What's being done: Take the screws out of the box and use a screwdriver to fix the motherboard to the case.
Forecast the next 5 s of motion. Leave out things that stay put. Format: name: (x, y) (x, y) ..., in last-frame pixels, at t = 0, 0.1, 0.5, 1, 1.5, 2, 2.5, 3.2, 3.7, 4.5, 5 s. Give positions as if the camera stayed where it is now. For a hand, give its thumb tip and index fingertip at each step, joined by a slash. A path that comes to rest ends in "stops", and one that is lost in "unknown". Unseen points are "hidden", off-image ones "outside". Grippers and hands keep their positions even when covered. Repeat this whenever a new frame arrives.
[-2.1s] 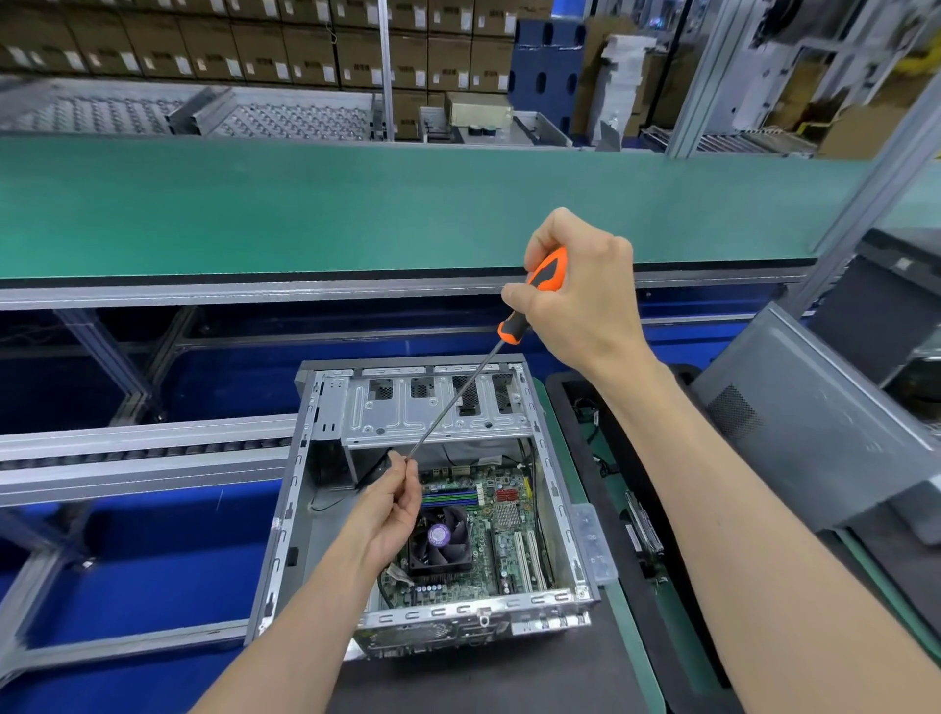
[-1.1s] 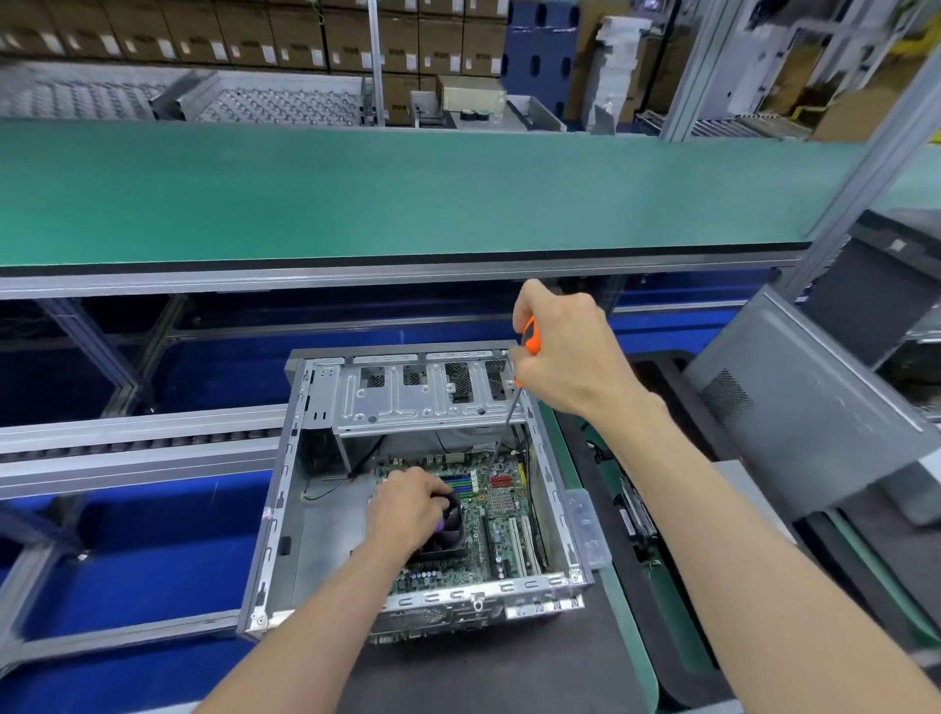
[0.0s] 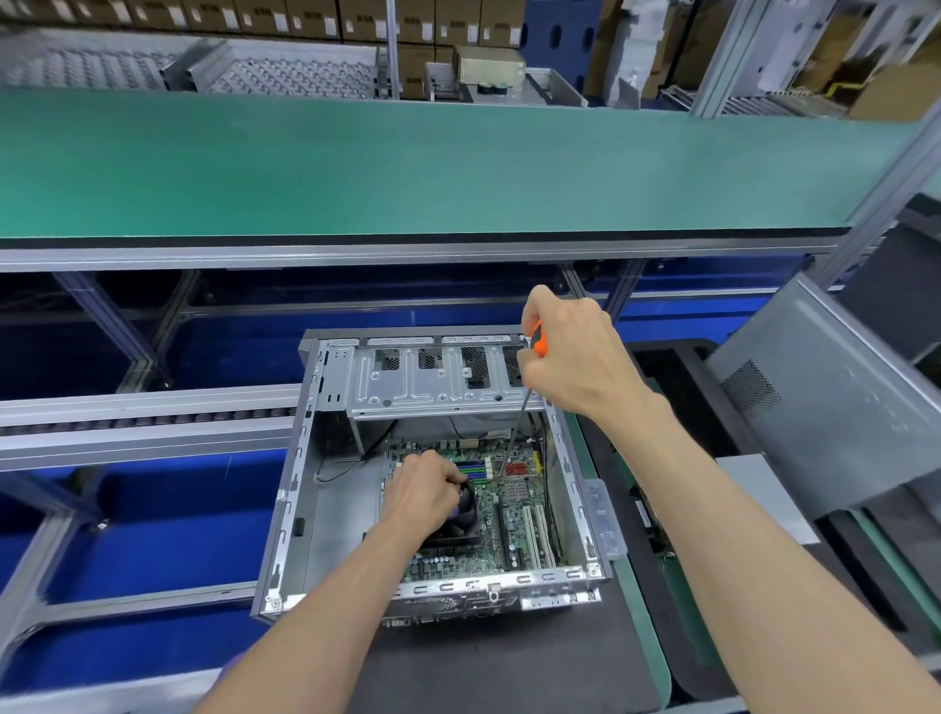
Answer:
orange and black screwdriver: (531, 377) (530, 376) (528, 377) (524, 380) (515, 388) (515, 390) (518, 391) (523, 398) (531, 397) (522, 394) (518, 397)
right hand: (535, 351)/(535, 330) (534, 349)/(534, 328) (529, 348)/(531, 328) (517, 342)/(529, 326) (511, 352)/(517, 340) (513, 345)/(514, 330) (502, 340)/(529, 337) (520, 367)/(518, 344) (511, 349)/(537, 339) (520, 356)/(517, 339) (501, 347)/(522, 332)

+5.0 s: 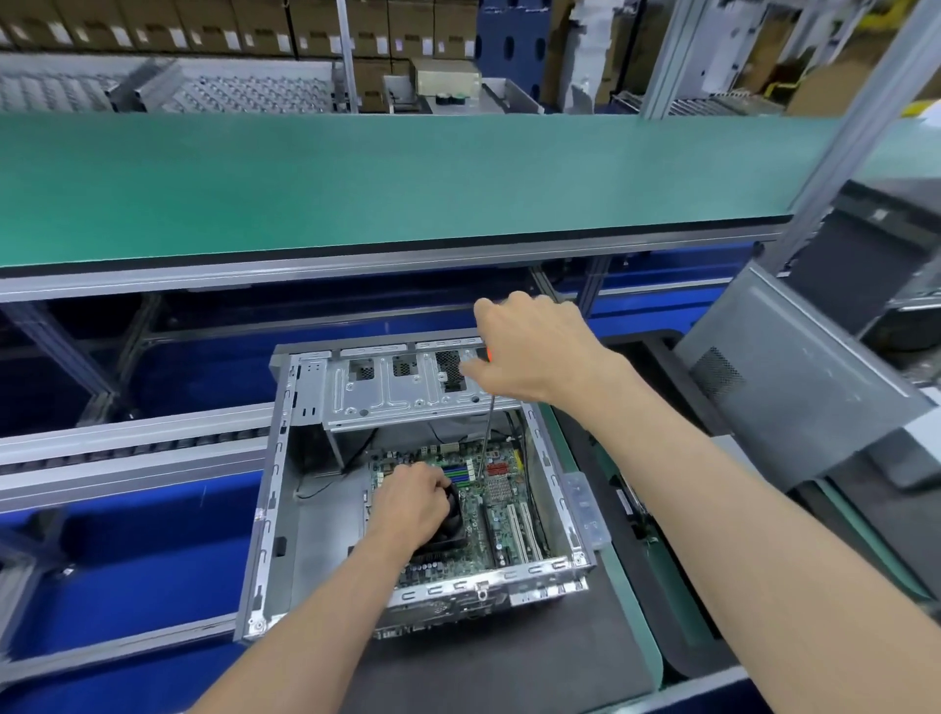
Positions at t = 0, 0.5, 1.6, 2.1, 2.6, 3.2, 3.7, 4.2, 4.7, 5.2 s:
right hand: (472, 347)/(492, 331) (478, 339)/(494, 331) (468, 332)/(505, 334) (465, 353)/(492, 328) (488, 356)/(483, 337) (479, 356)/(472, 328) (492, 344)/(493, 329) (473, 335)/(505, 324) (490, 350)/(489, 330) (475, 339)/(504, 325)

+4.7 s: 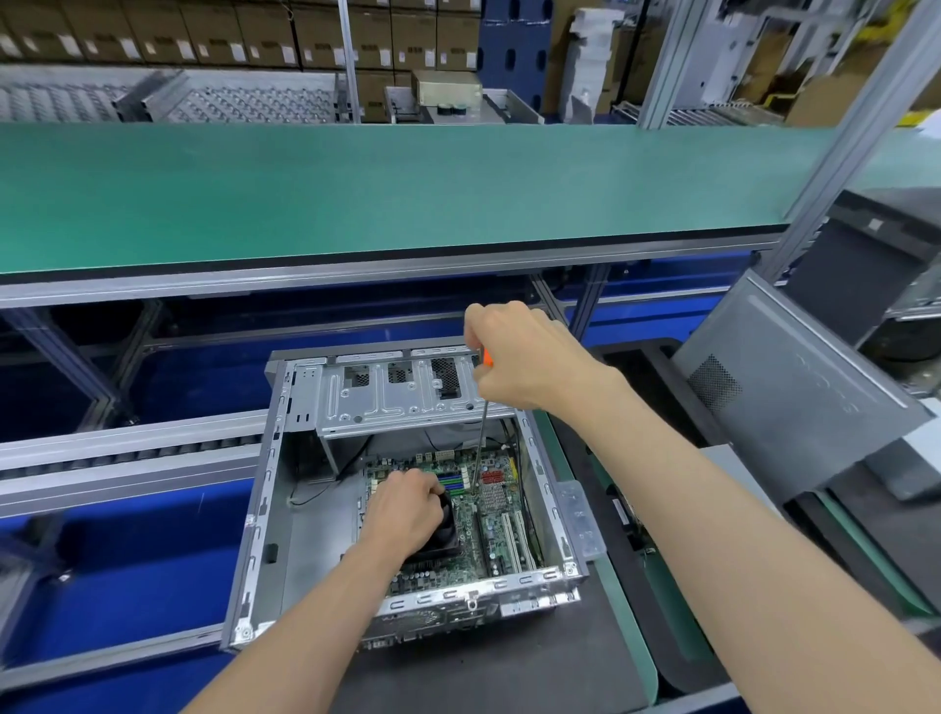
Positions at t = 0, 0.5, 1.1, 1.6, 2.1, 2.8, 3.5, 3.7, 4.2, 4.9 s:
orange and black screwdriver: (487, 400) (491, 399) (485, 401) (493, 398) (487, 403) (514, 329) (475, 335) (482, 329) (487, 327) (481, 317)
left hand: (420, 490)/(440, 489) (420, 490)/(438, 487) (420, 489)/(438, 488) (421, 489)/(439, 487) (423, 487)/(440, 488) (400, 454)/(422, 439) (416, 483)/(432, 448) (408, 475)/(428, 454) (416, 454)/(422, 452) (401, 444)/(407, 440)
right hand: (481, 359)/(480, 339) (466, 348)/(495, 333) (480, 351)/(485, 339) (468, 347)/(502, 340) (485, 367)/(478, 341) (524, 276)/(526, 264) (488, 285)/(489, 271) (495, 276)/(496, 260) (499, 277)/(501, 258) (498, 265)/(503, 249)

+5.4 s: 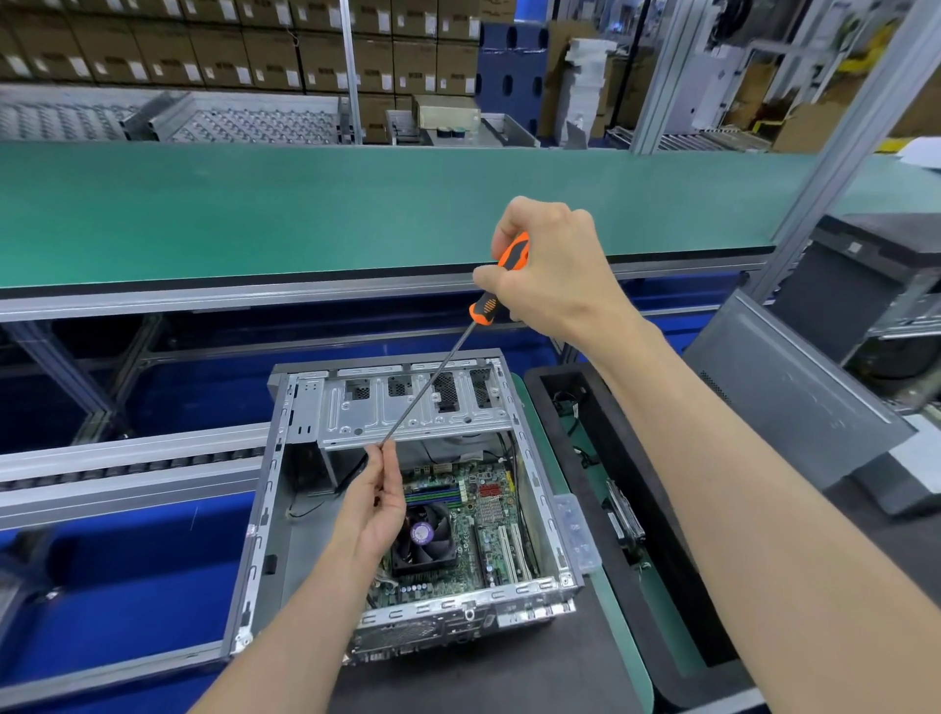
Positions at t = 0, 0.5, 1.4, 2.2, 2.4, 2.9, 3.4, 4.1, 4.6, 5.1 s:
orange and black screwdriver: (475, 322) (503, 358) (485, 339) (477, 336) (475, 337) (476, 326) (506, 385) (520, 412) stops
small dark screw: (381, 445) (394, 451) (415, 463) (387, 454) (385, 453) (387, 451) (495, 431) hidden hidden hidden
left hand: (375, 446)/(391, 438) (401, 470)/(404, 471) (413, 466)/(418, 462) (383, 448)/(394, 444) (381, 446)/(391, 443) (383, 446)/(399, 442) (384, 462)/(391, 469) (394, 466)/(383, 482) stops
right hand: (482, 265)/(500, 254) (511, 310)/(511, 295) (497, 285)/(502, 271) (491, 280)/(502, 270) (490, 279)/(504, 270) (495, 275)/(497, 258) (512, 345)/(509, 325) (523, 377)/(522, 358) stops

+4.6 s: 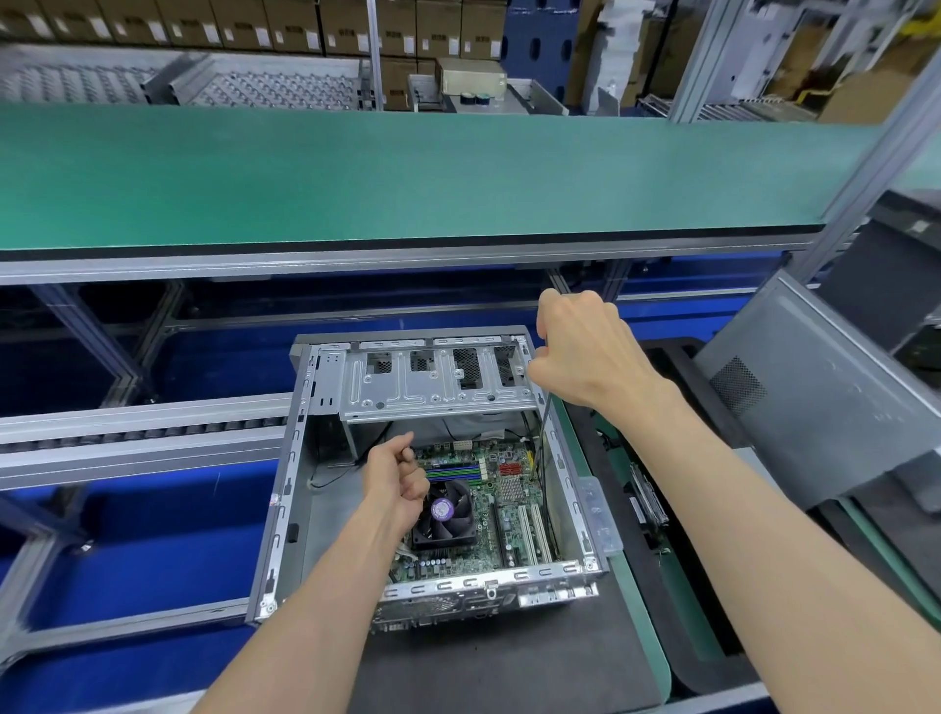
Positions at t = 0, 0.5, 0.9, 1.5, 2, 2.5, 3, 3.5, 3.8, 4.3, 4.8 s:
left hand: (416, 440)/(404, 457) (415, 440)/(406, 457) (415, 441)/(405, 458) (414, 441)/(405, 458) (415, 441)/(407, 457) (416, 442)/(408, 457) (469, 439)/(461, 463) (528, 475)/(518, 463) (523, 475)/(518, 463) (522, 477)/(527, 473) (520, 478)/(524, 475)
right hand: (555, 353)/(553, 333) (559, 352)/(556, 333) (558, 352)/(555, 335) (554, 349)/(549, 333) (545, 346)/(557, 343) (554, 352)/(550, 346) (554, 360)/(544, 351) (559, 358)/(558, 347) (562, 356)/(562, 343) (551, 337)/(570, 334) (557, 343)/(565, 333)

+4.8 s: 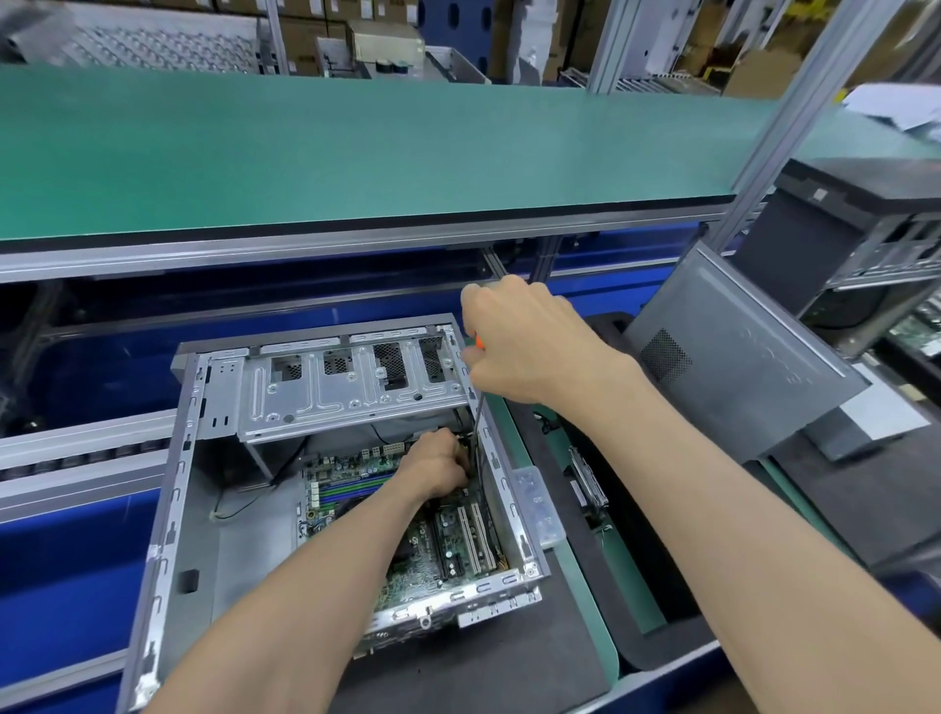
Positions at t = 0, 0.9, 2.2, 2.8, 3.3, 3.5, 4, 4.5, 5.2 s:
orange and black screwdriver: (481, 392) (481, 398) (485, 392) (480, 397) (482, 400) (480, 403) (488, 409) (485, 415) (495, 414)
right hand: (478, 338)/(486, 326) (488, 356)/(474, 326) (471, 336)/(486, 321) (472, 341)/(478, 324) (453, 334)/(481, 324) (469, 342)/(478, 332) (462, 347)/(491, 324) (477, 359)/(475, 331) (473, 340)/(484, 323)

